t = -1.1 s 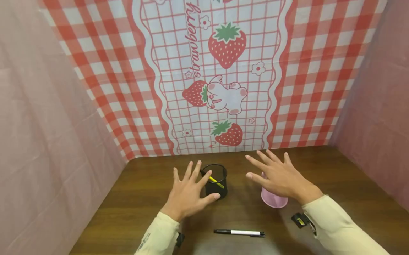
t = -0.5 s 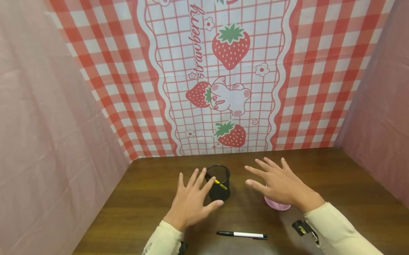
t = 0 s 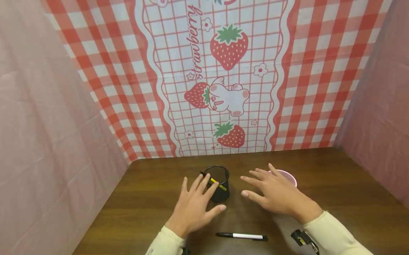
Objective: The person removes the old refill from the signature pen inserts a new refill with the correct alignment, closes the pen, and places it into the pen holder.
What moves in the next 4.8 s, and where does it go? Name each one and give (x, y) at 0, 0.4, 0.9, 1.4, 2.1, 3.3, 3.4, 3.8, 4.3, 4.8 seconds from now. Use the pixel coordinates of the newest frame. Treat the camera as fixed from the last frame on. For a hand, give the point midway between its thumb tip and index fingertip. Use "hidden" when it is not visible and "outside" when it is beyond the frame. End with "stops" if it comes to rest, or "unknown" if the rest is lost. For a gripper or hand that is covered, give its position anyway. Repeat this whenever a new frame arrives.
left hand: (225, 192) (227, 195) (226, 199) (232, 204) (227, 209) (228, 212) (228, 213) (227, 212) (221, 209) (222, 210)
right hand: (245, 185) (244, 192) (241, 207) (241, 218) (243, 222) (253, 235) (253, 235) (252, 234) stops

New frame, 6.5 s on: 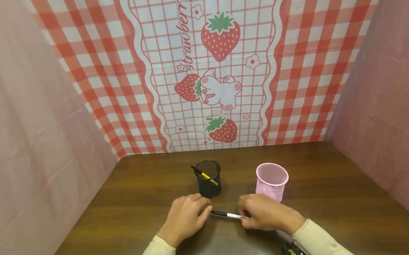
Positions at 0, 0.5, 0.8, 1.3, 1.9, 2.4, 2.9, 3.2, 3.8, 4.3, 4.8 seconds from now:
black and white pen: (235, 216) (236, 212) (236, 210) (234, 208) (234, 207) (235, 207) (235, 200) (235, 196) stops
left hand: (214, 204) (217, 207) (220, 207) (222, 206) (223, 206) (225, 206) (225, 195) (227, 193) (228, 196) (227, 195) (225, 193)
right hand: (248, 218) (249, 215) (249, 212) (247, 209) (245, 208) (239, 210) (241, 204) (242, 201) stops

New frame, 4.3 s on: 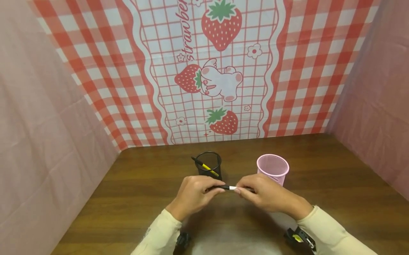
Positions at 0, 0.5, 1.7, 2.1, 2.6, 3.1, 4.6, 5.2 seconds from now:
left hand: (228, 187) (225, 185) (224, 189) (221, 189) (220, 191) (225, 186) stops

